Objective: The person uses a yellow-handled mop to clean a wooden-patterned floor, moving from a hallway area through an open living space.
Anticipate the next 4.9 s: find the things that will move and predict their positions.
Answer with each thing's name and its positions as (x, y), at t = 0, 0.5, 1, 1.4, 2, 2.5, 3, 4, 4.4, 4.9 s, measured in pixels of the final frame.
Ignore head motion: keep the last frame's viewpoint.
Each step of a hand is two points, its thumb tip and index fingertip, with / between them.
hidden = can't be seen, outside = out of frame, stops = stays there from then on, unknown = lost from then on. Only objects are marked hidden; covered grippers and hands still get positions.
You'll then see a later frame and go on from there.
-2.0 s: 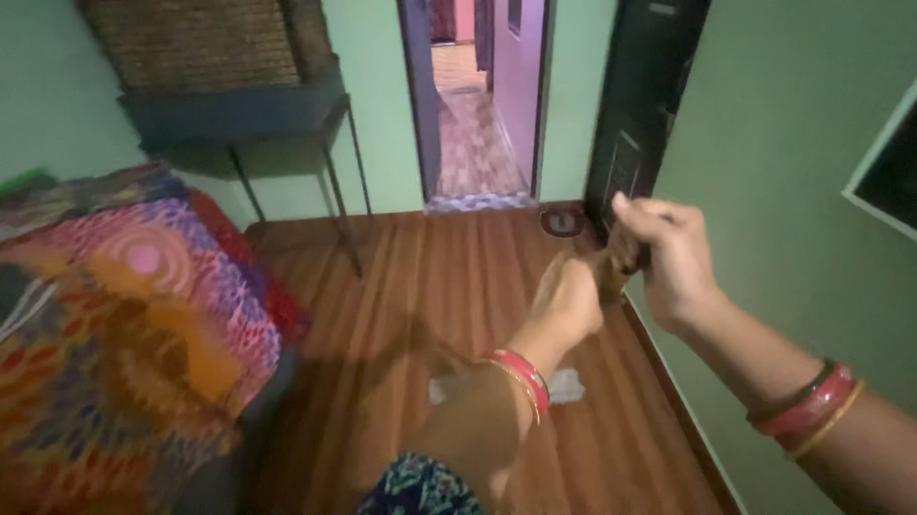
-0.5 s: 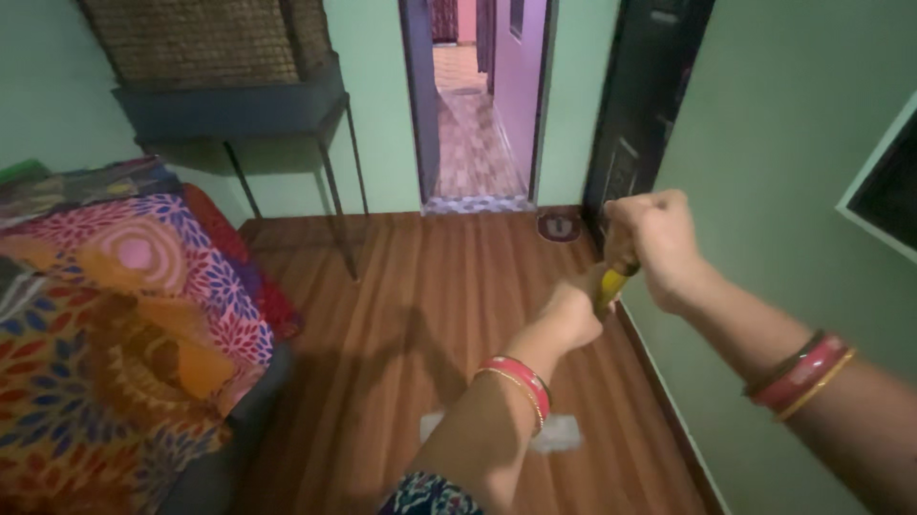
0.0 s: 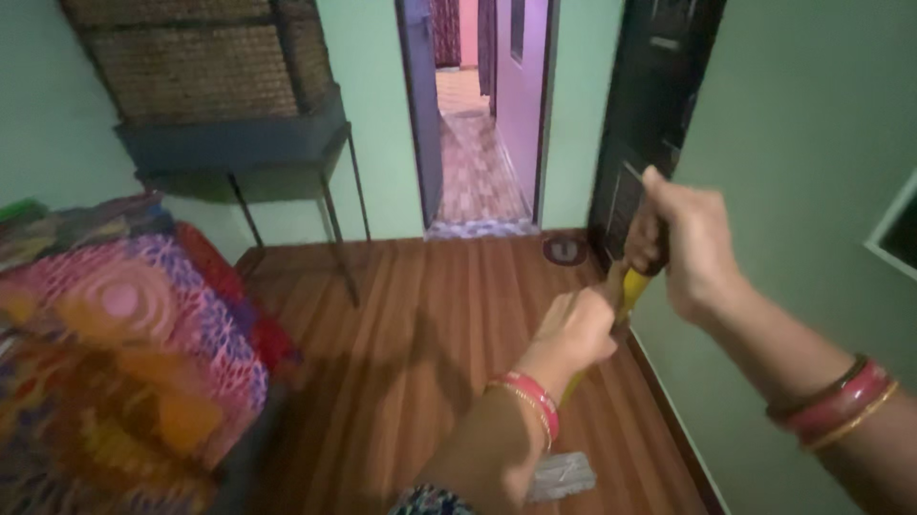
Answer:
yellow-handled flat mop: (585, 369) (543, 242) (530, 225) (537, 193) (529, 147) (509, 170) (503, 175) (533, 246) (528, 285) (568, 378)
left hand: (615, 332)/(619, 292) (556, 254)/(568, 222) (558, 208)/(557, 197) (559, 174)/(564, 155) (537, 158)/(542, 148) (534, 177)/(533, 176) (528, 180)/(528, 180) (560, 228)/(564, 232) (571, 264)/(571, 265) (614, 348)/(608, 341)
right hand: (652, 174)/(661, 230) (580, 159)/(579, 190) (559, 113)/(562, 130) (571, 82)/(570, 107) (542, 98)/(548, 110) (518, 156)/(520, 165) (508, 158)/(509, 158) (538, 204)/(533, 210) (532, 236)/(534, 254) (577, 304)/(583, 331)

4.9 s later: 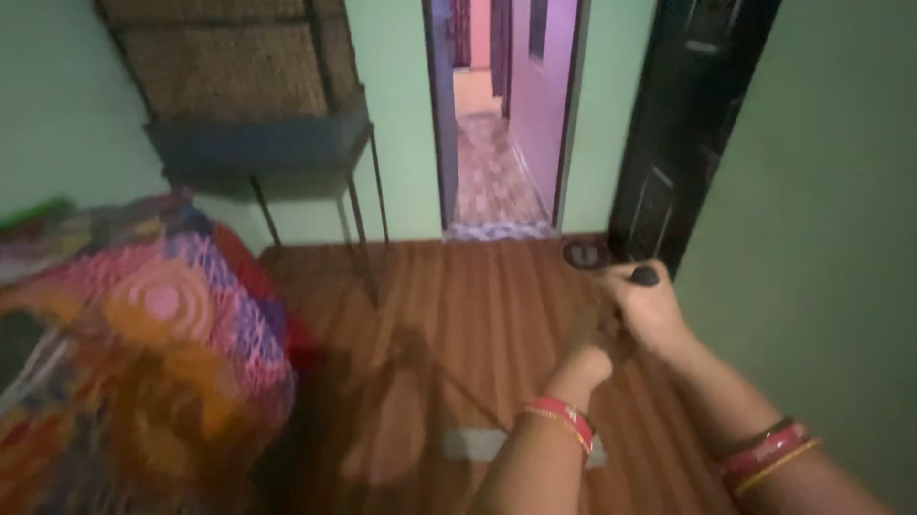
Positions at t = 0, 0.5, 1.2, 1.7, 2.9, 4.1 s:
yellow-handled flat mop: (590, 352) outside (601, 347) (605, 325) outside (660, 228)
left hand: (634, 324)/(627, 318) (690, 436)/(708, 407) (644, 335)/(634, 353) (640, 347)/(643, 340) outside (659, 253)/(658, 247)
right hand: (602, 279)/(609, 304) (727, 365)/(762, 422) (642, 341)/(642, 354) (642, 337)/(637, 350) outside (683, 168)/(688, 184)

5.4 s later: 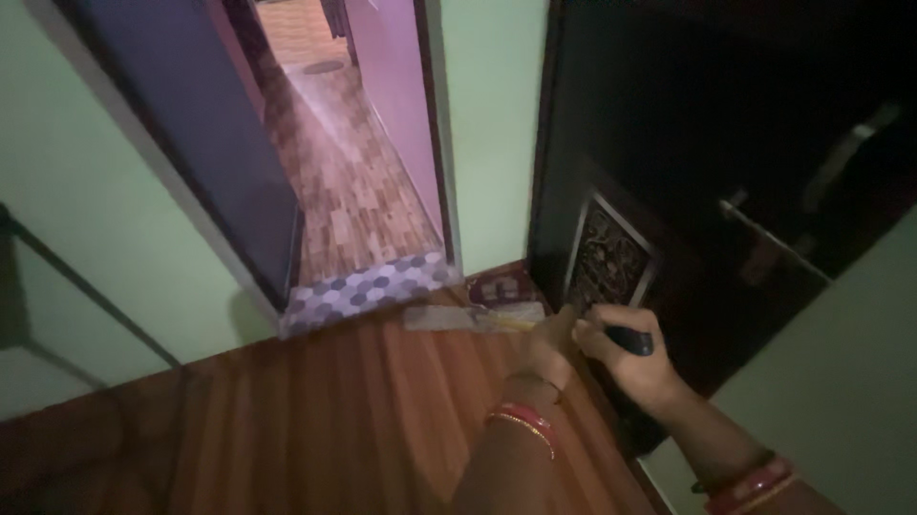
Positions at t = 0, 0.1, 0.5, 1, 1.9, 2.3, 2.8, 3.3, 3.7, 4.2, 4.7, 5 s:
yellow-handled flat mop: (530, 325) (553, 341) (662, 437) (667, 411) (564, 337) (674, 421) (641, 501) (511, 335) (468, 329) (462, 373) outside outside
left hand: (581, 313)/(578, 331) (586, 319)/(594, 333) (653, 420)/(647, 376) (665, 377)/(662, 350) (604, 346)/(604, 327) (662, 419)/(657, 373) (612, 458)/(620, 371) (523, 335)/(524, 303) (482, 310)/(493, 291) (514, 356)/(510, 347) (625, 481)/(623, 459) outside
right hand: (579, 328)/(587, 347) (603, 342)/(613, 359) (729, 367)/(748, 407) (767, 309)/(810, 355) (636, 330)/(647, 343) (785, 341)/(833, 387) (786, 399)/(878, 460) (558, 290)/(574, 303) (503, 328)/(513, 332) (493, 378)/(505, 381) outside outside

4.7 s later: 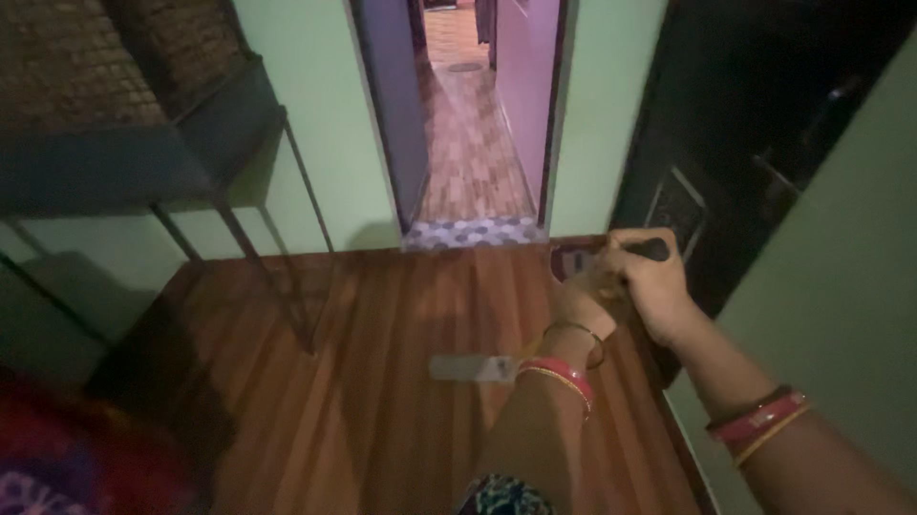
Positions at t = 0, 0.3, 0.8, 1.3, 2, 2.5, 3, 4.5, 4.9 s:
yellow-handled flat mop: (567, 318) (591, 378) outside outside hidden hidden outside hidden hidden
left hand: (618, 278)/(622, 278) (640, 346)/(632, 333) outside/(642, 497) outside unknown
right hand: (607, 261)/(614, 276) (627, 329)/(641, 352) outside unknown

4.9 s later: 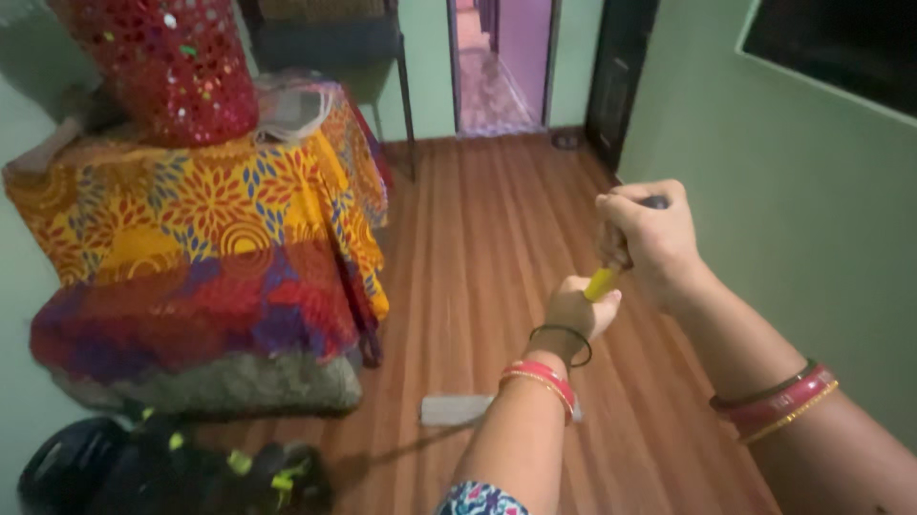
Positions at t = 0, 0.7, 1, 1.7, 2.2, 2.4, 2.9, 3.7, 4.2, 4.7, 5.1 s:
yellow-handled flat mop: (576, 315) (662, 514) outside (475, 503) (442, 460) outside outside hidden hidden hidden hidden
left hand: (615, 294)/(607, 297) (705, 469)/(682, 460) outside (513, 474)/(518, 477) (487, 449)/(481, 437) (514, 490)/(500, 476) outside unknown
right hand: (602, 202)/(623, 238) (753, 435)/(799, 510) outside (511, 510)/outside (466, 447)/(481, 492) outside unknown

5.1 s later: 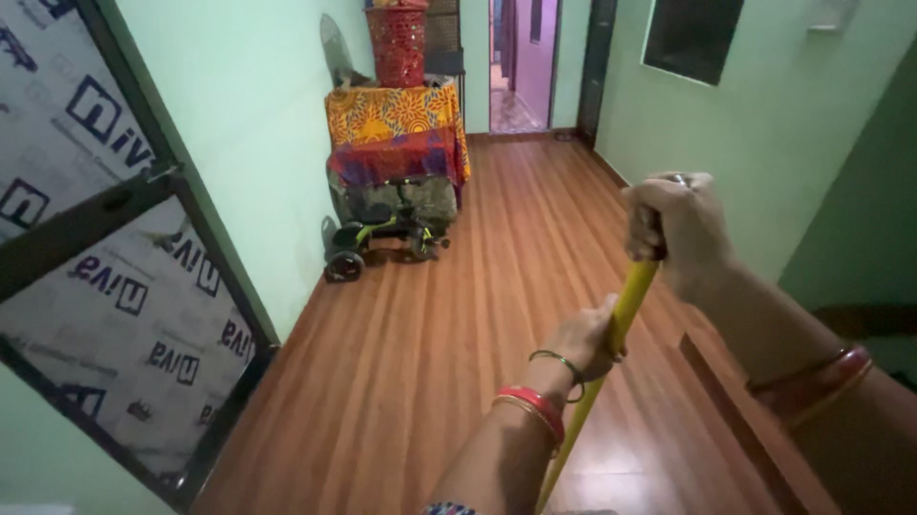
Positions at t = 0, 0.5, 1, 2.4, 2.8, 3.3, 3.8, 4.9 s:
yellow-handled flat mop: (599, 372) (494, 281) (465, 210) (428, 202) (423, 232) (438, 283) (475, 359) (538, 208)
left hand: (618, 339)/(615, 316) (513, 292)/(518, 278) (476, 227)/(481, 223) (463, 208)/(459, 210) (465, 229)/(460, 235) (478, 265)/(471, 277) (532, 322)/(518, 330) (553, 217)/(564, 191)
right hand: (630, 192)/(659, 216) (507, 233)/(510, 246) (468, 159)/(472, 167) (430, 166)/(430, 172) (418, 189)/(422, 197) (423, 221)/(432, 234) (463, 251)/(474, 267) (554, 149)/(557, 156)

